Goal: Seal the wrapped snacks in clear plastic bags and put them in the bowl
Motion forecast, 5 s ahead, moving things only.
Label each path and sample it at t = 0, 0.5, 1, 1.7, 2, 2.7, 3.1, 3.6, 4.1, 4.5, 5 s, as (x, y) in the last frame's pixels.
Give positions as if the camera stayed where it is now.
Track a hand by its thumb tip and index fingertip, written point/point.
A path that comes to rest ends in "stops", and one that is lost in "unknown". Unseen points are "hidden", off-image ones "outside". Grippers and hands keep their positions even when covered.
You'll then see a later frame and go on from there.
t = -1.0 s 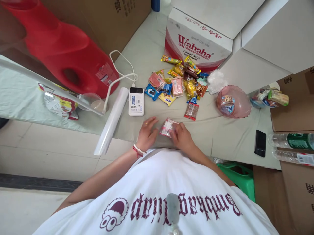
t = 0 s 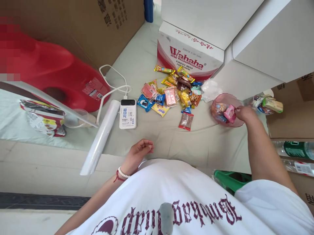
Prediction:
clear plastic bag: hidden (212, 92) (186, 136) (179, 134) (178, 128) (177, 137) (173, 139) (169, 136) (166, 146) (170, 144) (165, 143)
left hand: (154, 145)/(153, 145) (153, 146)/(152, 147) (183, 137)/(181, 131) (169, 130)/(166, 126) (172, 131)/(166, 131) (167, 125)/(163, 126) (167, 124)/(162, 126) (163, 133)/(159, 137) (159, 127)/(157, 137) (154, 123)/(153, 130) (154, 124)/(153, 132)
right hand: (234, 107)/(235, 108) (215, 93)/(215, 92) (191, 134)/(190, 132) (180, 131)/(179, 132) (187, 126)/(188, 124) (191, 130)/(194, 131) (179, 140)/(184, 126) (179, 129)/(178, 129) (170, 140)/(173, 134) (177, 132)/(176, 130) (182, 131)/(180, 129)

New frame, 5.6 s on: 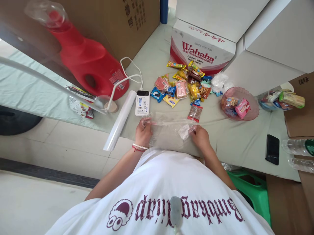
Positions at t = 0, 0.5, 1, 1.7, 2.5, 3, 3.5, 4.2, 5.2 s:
clear plastic bag: (170, 131) (182, 114) (173, 120) (173, 127) (173, 127) (173, 127) (173, 127) (170, 124) (169, 124)
clear plastic bag: (184, 132) (209, 130) (213, 131) stops
pale pink and yellow snack packets: (181, 89) (181, 89) (181, 89) (188, 92) (217, 129) (176, 128) stops
left hand: (152, 120)/(150, 119) (174, 115)/(176, 103) (155, 126)/(145, 114) (172, 135)/(177, 131) (171, 136)/(169, 120) (167, 139)/(161, 120) (158, 150)/(161, 136) (152, 120)/(149, 128) (167, 126)/(166, 123)
right hand: (191, 131)/(190, 130) (210, 129)/(209, 123) (193, 130)/(192, 121) (189, 94)/(192, 94) (223, 135)/(220, 132) (182, 128)/(180, 124) (182, 131)/(184, 121) (191, 122)/(191, 125) (175, 113)/(177, 105)

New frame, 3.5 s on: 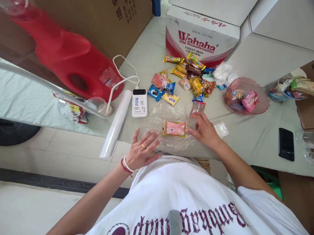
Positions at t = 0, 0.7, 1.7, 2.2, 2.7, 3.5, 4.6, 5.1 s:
clear plastic bag: (174, 129) (171, 124) (170, 124) (165, 125) (166, 125) (178, 126) (268, 85) (238, 92)
pale pink and yellow snack packets: (175, 128) (175, 128) (176, 127) (171, 126) (171, 126) (177, 126) (267, 86) (238, 92)
left hand: (160, 153)/(162, 138) (151, 121)/(148, 130) (168, 126)/(167, 123) (162, 122)/(159, 116) (161, 122)/(161, 124) (174, 124)/(167, 117) (162, 132)/(156, 124) (163, 133)/(159, 126)
right hand: (185, 131)/(186, 120) (194, 120)/(194, 123) (176, 111)/(178, 103) (177, 130)/(168, 129) (178, 133)/(166, 131) (190, 128)/(187, 127) (275, 84)/(279, 78) (248, 79)/(246, 85)

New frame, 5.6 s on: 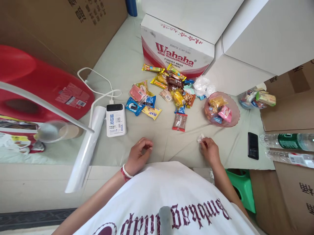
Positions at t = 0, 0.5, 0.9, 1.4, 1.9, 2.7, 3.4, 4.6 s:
clear plastic bag: (201, 138) (179, 138) (173, 138) (177, 130) (169, 128) (170, 133) (165, 127) (164, 146)
left hand: (152, 148)/(153, 148) (179, 138)/(177, 140) (169, 136)/(165, 138) (172, 132)/(167, 135) (165, 128)/(158, 126) (164, 126)/(159, 129) (153, 118)/(150, 128) (156, 125)/(156, 135)
right hand: (200, 142)/(201, 143) (183, 142)/(180, 138) (180, 134)/(180, 137) (177, 136)/(178, 137) (180, 143)/(182, 141) (177, 135)/(175, 133) (185, 136)/(185, 136) (177, 136)/(177, 133)

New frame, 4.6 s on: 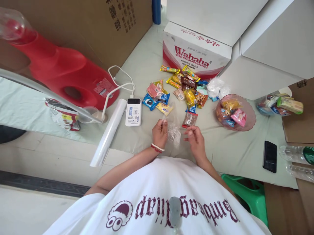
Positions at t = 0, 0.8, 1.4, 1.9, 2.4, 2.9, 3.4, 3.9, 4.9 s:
clear plastic bag: (174, 133) (170, 140) (182, 145) (173, 138) (173, 138) (173, 138) (175, 139) (173, 127) (173, 134)
golden yellow snack packet: (190, 97) (190, 97) (190, 97) (190, 97) (196, 95) (174, 133) stops
left hand: (167, 119)/(166, 128) (151, 120)/(151, 122) (169, 141)/(171, 129) (168, 141)/(164, 124) (168, 138)/(162, 123) (157, 146)/(165, 137) (153, 139)/(154, 142) (149, 119)/(151, 115) (161, 127)/(153, 116)
right hand: (185, 131)/(186, 130) (199, 137)/(201, 139) (196, 134)/(195, 137) (214, 120)/(214, 120) (197, 103)/(200, 93) (185, 151)/(182, 140) (195, 147)/(193, 149) (186, 116)/(184, 112) (176, 141)/(171, 140)

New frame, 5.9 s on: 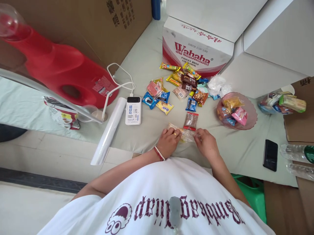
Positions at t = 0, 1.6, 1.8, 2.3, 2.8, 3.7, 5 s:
clear plastic bag: (184, 134) (236, 107) stops
golden yellow snack packet: (182, 134) (235, 107) stops
clear plastic bag: hidden hidden hidden (222, 86) (186, 129) (183, 125) (177, 124)
left hand: (178, 137)/(182, 135) (156, 137)/(154, 137) (154, 137)/(152, 137) (155, 137)/(154, 138) (181, 121)/(176, 126) (157, 125)/(157, 131) (171, 120)/(168, 125)
right hand: (194, 135)/(193, 135) (250, 100)/(251, 96) (238, 82)/(237, 79) (227, 84)/(224, 83) (197, 131)/(192, 128) (207, 126)/(205, 124) (198, 123)/(194, 120)

